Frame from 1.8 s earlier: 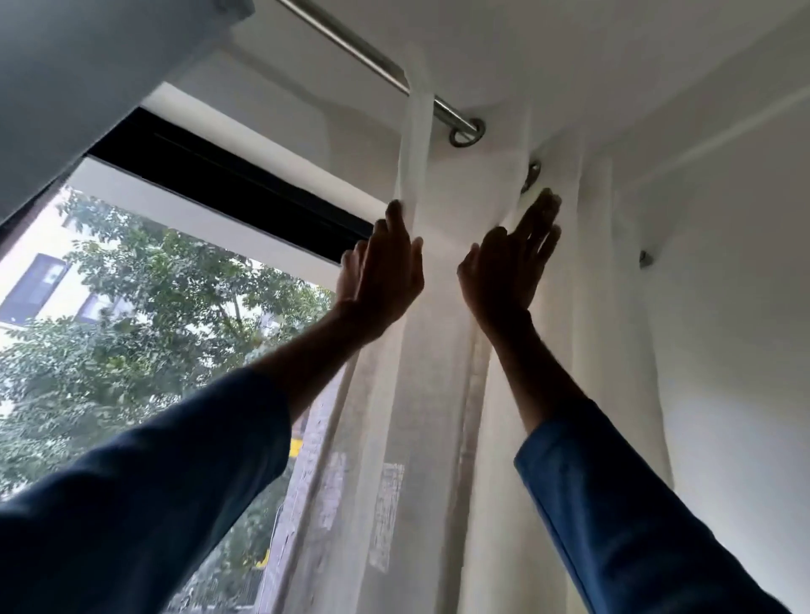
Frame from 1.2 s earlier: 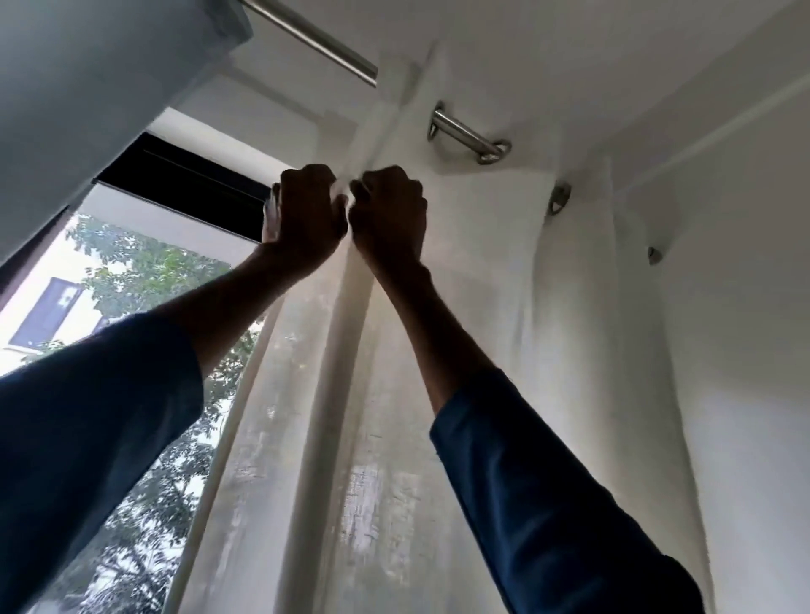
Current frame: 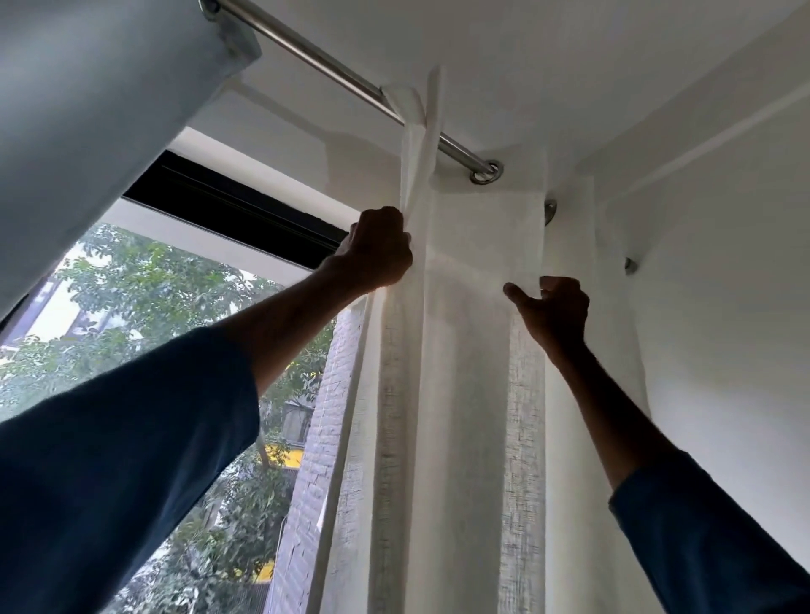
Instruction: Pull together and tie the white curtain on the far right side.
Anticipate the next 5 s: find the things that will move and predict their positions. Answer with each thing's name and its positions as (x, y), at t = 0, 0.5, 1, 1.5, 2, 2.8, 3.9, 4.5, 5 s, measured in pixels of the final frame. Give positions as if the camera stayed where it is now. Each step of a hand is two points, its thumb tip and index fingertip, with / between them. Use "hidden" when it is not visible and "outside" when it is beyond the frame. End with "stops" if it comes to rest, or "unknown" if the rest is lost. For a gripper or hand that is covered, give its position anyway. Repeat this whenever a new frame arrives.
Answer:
white sheer curtain: (462, 418) (411, 430) (438, 445) (458, 432) (414, 444) (451, 444) outside outside outside
left hand: (402, 231)/(389, 235) (368, 238)/(374, 240) (397, 251)/(384, 243) (386, 257)/(382, 255) (385, 238)/(371, 251) (405, 251)/(397, 231) (370, 565)/(356, 529) outside outside
right hand: (504, 284)/(523, 297) (395, 239)/(393, 258) (421, 273)/(420, 279) (537, 310)/(542, 318) (402, 248)/(428, 271) (512, 329)/(553, 335) (384, 561)/(359, 535) outside outside

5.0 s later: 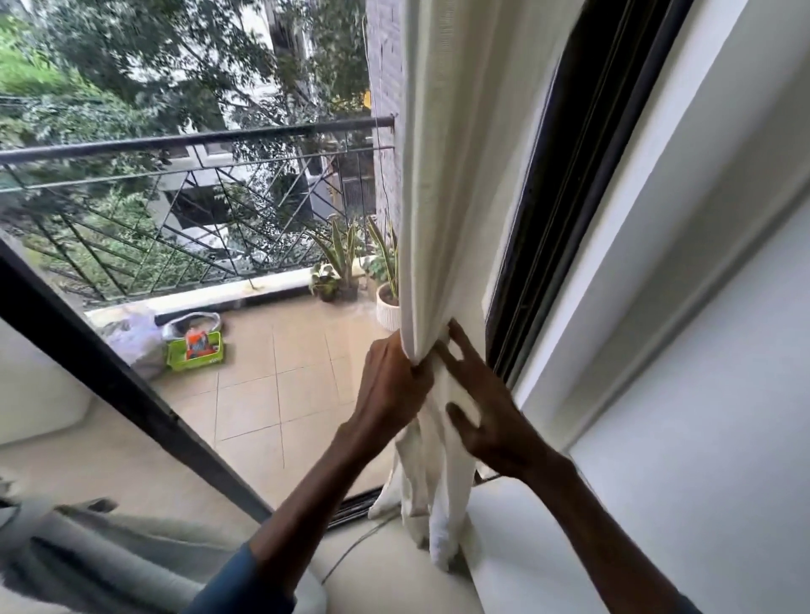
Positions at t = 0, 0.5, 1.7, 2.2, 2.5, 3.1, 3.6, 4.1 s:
white sheer curtain: (449, 279) (427, 290) (416, 342) (423, 341) (420, 341) (407, 347) (416, 349) (418, 349)
white fabric tie-back strap: hidden hidden hidden (464, 466) (441, 444) (454, 421) (434, 424) (426, 434)
left hand: (426, 345)/(414, 362) (415, 351)/(421, 340) (425, 384)/(421, 385) (421, 386)/(418, 378) (426, 395)/(423, 392) (440, 401)/(421, 408) (445, 436)/(436, 412) (441, 429)/(436, 406)
right hand: (446, 401)/(442, 337) (449, 368)/(442, 324) (450, 429)/(431, 413) (451, 423)/(443, 425) (444, 430)/(441, 427) (476, 409)/(476, 400) (436, 403)/(430, 400) (419, 423)/(426, 375)

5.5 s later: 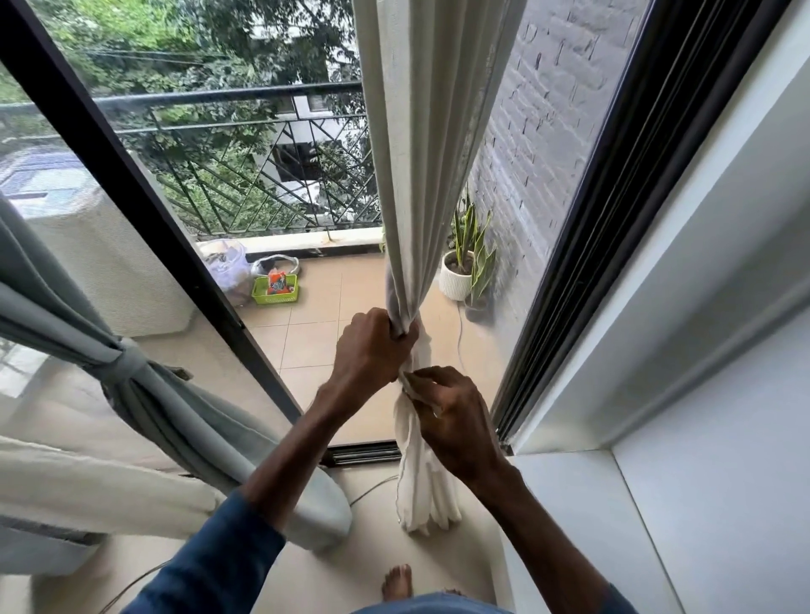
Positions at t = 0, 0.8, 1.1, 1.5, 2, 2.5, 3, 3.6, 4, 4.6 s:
white sheer curtain: (410, 272) (399, 279) (396, 286) (415, 296) (436, 317) (431, 306) (420, 298) stops
white fabric tie-back strap: (410, 380) (432, 364) (432, 371) (445, 377) (421, 410) (420, 385) (399, 397) (407, 391) (405, 391) (419, 383)
left hand: (415, 318)/(395, 346) (411, 331)/(400, 347) (411, 338)/(410, 347) (422, 366)/(420, 367) (438, 398)/(435, 383) (435, 374)/(411, 372) (435, 348)/(401, 362) (423, 342)/(397, 363) (415, 342)/(392, 368) (424, 348)/(407, 375)
right hand: (414, 389)/(400, 371) (473, 353)/(466, 350) (474, 365)/(473, 356) (470, 338)/(468, 332) (419, 343)/(413, 335) (418, 371)/(421, 356) (392, 414)/(419, 387) (398, 401)/(413, 384) (411, 398)/(411, 392) (436, 381)/(449, 367)

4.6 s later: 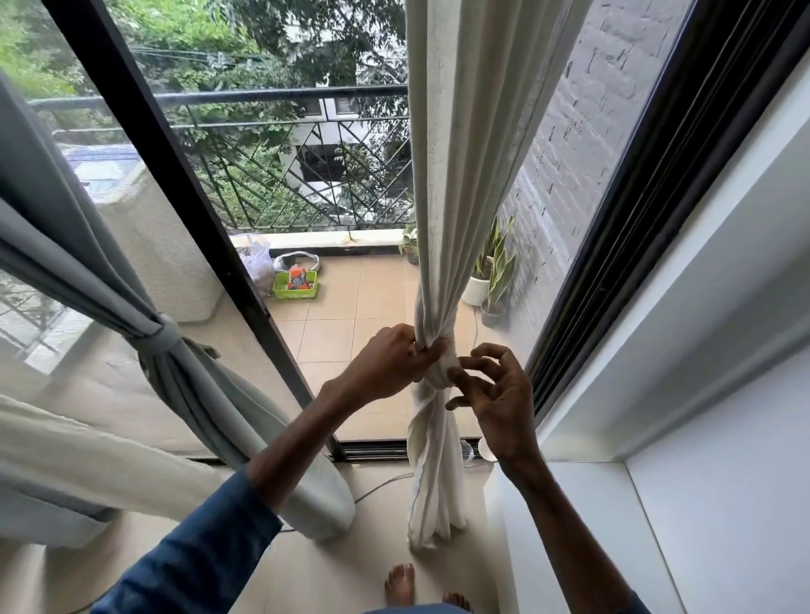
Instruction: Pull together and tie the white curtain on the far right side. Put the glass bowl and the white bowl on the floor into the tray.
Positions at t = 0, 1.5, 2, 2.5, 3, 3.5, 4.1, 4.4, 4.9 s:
white sheer curtain: (439, 291) (445, 294) (449, 297) (435, 302) (456, 281) (469, 290) (408, 330) (380, 345) (381, 371)
white fabric tie-back strap: (439, 372) (441, 365) (443, 370) (431, 370) (454, 327) stops
left hand: (446, 339)/(427, 365) (452, 332)/(442, 371) (458, 349)/(442, 376) (441, 358)/(425, 368) (434, 340)/(420, 306) (478, 439)/(477, 438) (508, 445)/(503, 436) (492, 435)/(483, 420) (455, 424)/(453, 408)
right hand: (456, 372)/(469, 359) (457, 372)/(452, 357) (453, 367)/(461, 356) (460, 361)/(456, 354) (470, 370)/(465, 359) (515, 406)/(511, 398) (541, 452)/(536, 447) (522, 450)/(518, 446) (487, 452)/(482, 448)

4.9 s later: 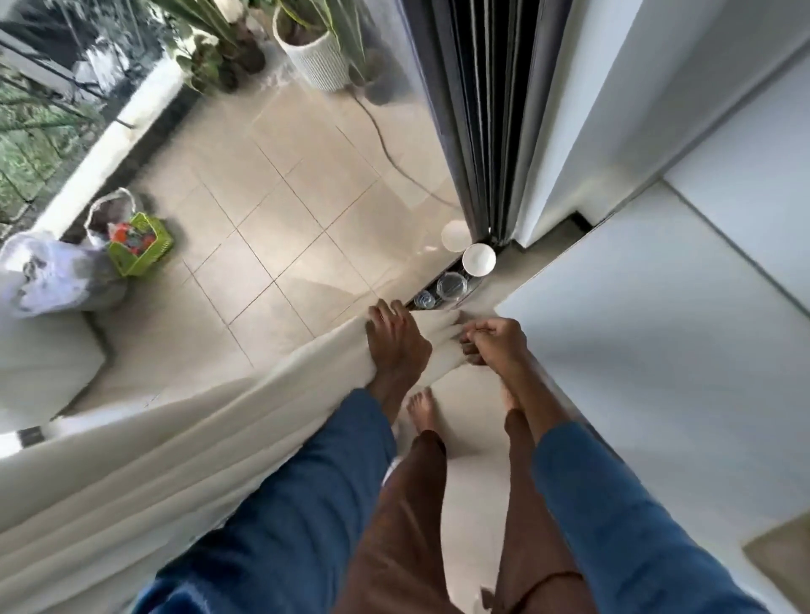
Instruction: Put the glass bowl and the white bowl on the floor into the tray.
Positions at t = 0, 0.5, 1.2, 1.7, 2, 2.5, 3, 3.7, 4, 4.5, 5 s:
white sheer curtain: (190, 462) (209, 398) (250, 374) (252, 383) (237, 398) (213, 303) (357, 280) stops
small clear glass cup: (424, 300) (424, 300) (423, 301) (418, 316) (415, 338) (447, 402) outside outside outside outside outside
clear glass bowl: (452, 286) (452, 286) (449, 289) (448, 303) (455, 330) (534, 401) outside outside outside outside outside
left hand: (408, 340)/(391, 314) (404, 344)/(396, 336) (421, 307)/(426, 318) (417, 325)/(422, 329) (413, 353)/(422, 355) (441, 416)/(456, 436) outside outside outside outside outside
right hand: (474, 340)/(464, 338) (448, 333)/(442, 334) (459, 295)/(455, 309) (456, 314)/(453, 320) (461, 343)/(457, 351) (537, 430)/(517, 448) outside outside outside outside outside

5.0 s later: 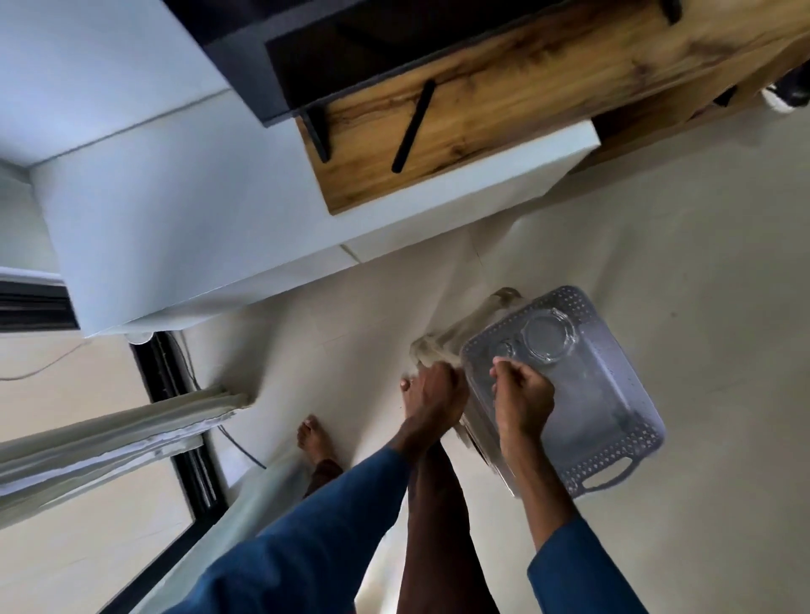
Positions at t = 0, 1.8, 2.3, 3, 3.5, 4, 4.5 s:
white sheer curtain: (82, 456) hidden (13, 476) outside stops
white bowl: (139, 337) (132, 330) (142, 325) (123, 379) (178, 394) (403, 415) (527, 396)
right hand: (501, 364)/(492, 368) (140, 338)/(153, 352) (150, 335)/(154, 347) (130, 389)/(128, 406) (183, 424)/(181, 441) (408, 453)/(392, 469) (528, 431)/(508, 433)

